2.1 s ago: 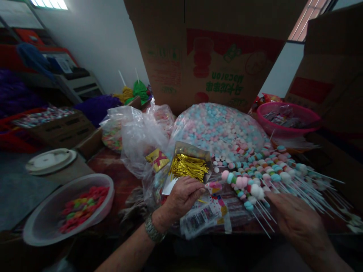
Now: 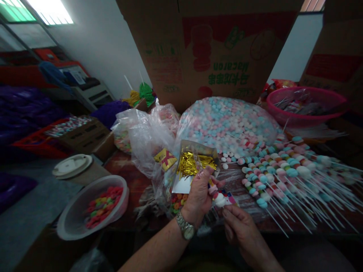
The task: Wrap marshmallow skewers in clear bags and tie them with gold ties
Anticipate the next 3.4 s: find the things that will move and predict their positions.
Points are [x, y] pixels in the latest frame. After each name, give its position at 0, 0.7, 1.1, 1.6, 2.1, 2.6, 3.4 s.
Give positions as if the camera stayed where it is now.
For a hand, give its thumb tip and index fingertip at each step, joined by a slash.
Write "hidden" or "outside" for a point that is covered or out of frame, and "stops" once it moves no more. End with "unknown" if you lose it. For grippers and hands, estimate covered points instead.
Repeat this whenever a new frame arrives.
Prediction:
pastel marshmallow skewer: [215, 192] [212, 189] [214, 192] [214, 190] [217, 188] [215, 188] [209, 183]
left hand: [209, 165]/[210, 171] [205, 163]/[210, 163] [205, 163]/[210, 172] [204, 162]/[211, 171] [210, 174]/[222, 185] [213, 164]/[217, 167] [207, 165]/[208, 168]
right hand: [223, 210]/[223, 223] [227, 212]/[223, 222] [229, 214]/[222, 215] [223, 211]/[222, 225] [225, 204]/[222, 215] [225, 205]/[222, 217] [232, 209]/[226, 215]

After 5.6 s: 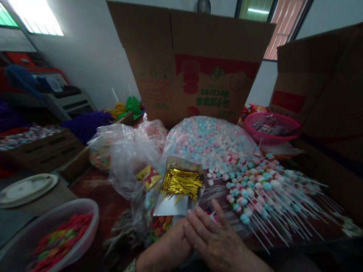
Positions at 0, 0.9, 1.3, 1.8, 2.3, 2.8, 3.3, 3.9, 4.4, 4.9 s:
pastel marshmallow skewer: hidden [146, 256] [157, 245] [164, 241] [161, 248] [165, 259] [171, 240] [190, 217] [246, 206] hidden
clear printed candy bag: [212, 217] [146, 256] [157, 245] [164, 241] [161, 248] [165, 259] [171, 240] [190, 217] [246, 206] hidden
gold twist tie: hidden hidden hidden [188, 187] [170, 209] [171, 214] [176, 221] [178, 236] hidden hidden
right hand: [201, 237]/[190, 222] [189, 202]/[188, 208] [193, 186]/[190, 189] [190, 186]/[189, 189] [172, 213]/[178, 218] [177, 224]/[182, 227] [177, 221]/[181, 233] [180, 231]/[186, 246] [249, 229]/[242, 217] [295, 261]/[291, 248]

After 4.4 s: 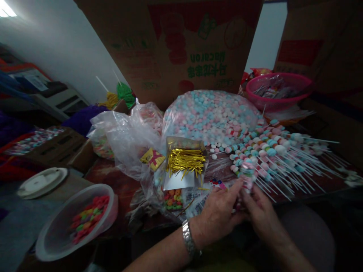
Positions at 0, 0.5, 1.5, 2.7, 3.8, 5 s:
pastel marshmallow skewer: hidden hidden [248, 168] [237, 190] [206, 182] [194, 180]
clear printed candy bag: hidden [211, 196] [215, 185] [205, 185] [201, 175] [194, 180]
left hand: [234, 201]/[231, 180] [212, 183]/[211, 187] [210, 190]/[209, 195] [200, 189]/[201, 190] [200, 160]/[205, 167] [182, 161]/[187, 167]
right hand: [250, 191]/[244, 181] [294, 211]/[291, 201] [234, 173]/[238, 181] [270, 200]/[259, 196] [215, 197]/[216, 210] [223, 199]/[217, 198]

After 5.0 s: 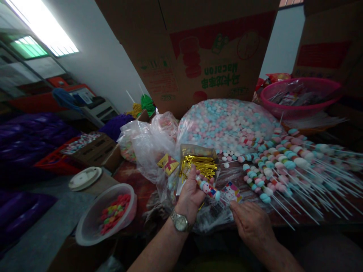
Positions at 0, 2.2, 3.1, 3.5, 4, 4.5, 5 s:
pastel marshmallow skewer: [206, 187] [204, 182] [207, 189] [208, 189] [210, 176] [219, 189] [221, 203]
clear printed candy bag: [206, 187] [203, 182] [207, 189] [208, 189] [210, 176] [219, 189] [222, 201]
left hand: [195, 166]/[199, 173] [209, 175]/[214, 187] [192, 168]/[199, 175] [196, 170]/[204, 176] [220, 180]/[229, 189] [211, 193]/[214, 179] [223, 200]/[224, 212]
right hand: [235, 209]/[229, 208] [232, 207]/[227, 210] [239, 211]/[232, 209] [237, 210]/[233, 215] [228, 200]/[224, 204] [238, 199]/[236, 207] [238, 199]/[234, 202]

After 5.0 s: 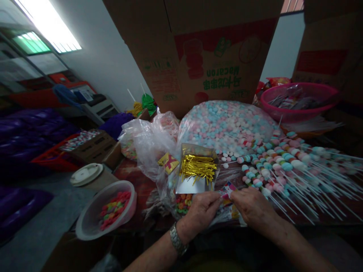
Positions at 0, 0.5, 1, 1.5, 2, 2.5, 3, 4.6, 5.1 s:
pastel marshmallow skewer: [220, 200] [213, 222] [201, 230] [189, 221] [178, 213] [184, 208] [190, 215] [204, 189] hidden
clear printed candy bag: [221, 199] [213, 222] [201, 230] [202, 211] [178, 213] [184, 208] [190, 215] [204, 189] hidden
gold twist tie: hidden hidden hidden hidden hidden [207, 166] [194, 185] [196, 204] hidden
right hand: [236, 198]/[233, 201] [223, 195]/[220, 203] [224, 208]/[210, 202] [208, 202]/[212, 220] [211, 171]/[210, 174] [209, 168]/[206, 170] [198, 190]/[194, 172] [197, 200]/[201, 213] unknown

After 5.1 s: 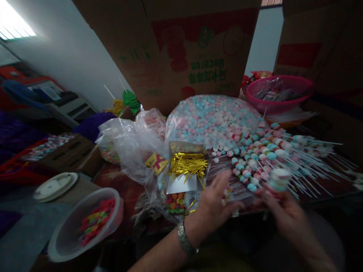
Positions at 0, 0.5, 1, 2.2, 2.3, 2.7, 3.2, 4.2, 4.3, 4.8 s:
clear printed candy bag: hidden [215, 196] [213, 191] [201, 187] [201, 187] [196, 190] [203, 188] [217, 183] [213, 181] [199, 176]
pastel marshmallow skewer: hidden hidden hidden [245, 168] [239, 169] [230, 151] [241, 159] [241, 154] [238, 154] [226, 152]
left hand: [230, 198]/[226, 175] [217, 179]/[215, 183] [210, 196]/[209, 200] [193, 189]/[196, 190] [192, 189]/[195, 190] [184, 192]/[188, 194] [231, 177]/[230, 178] [210, 184]/[212, 187] [205, 182]/[207, 185] [190, 177]/[194, 180]

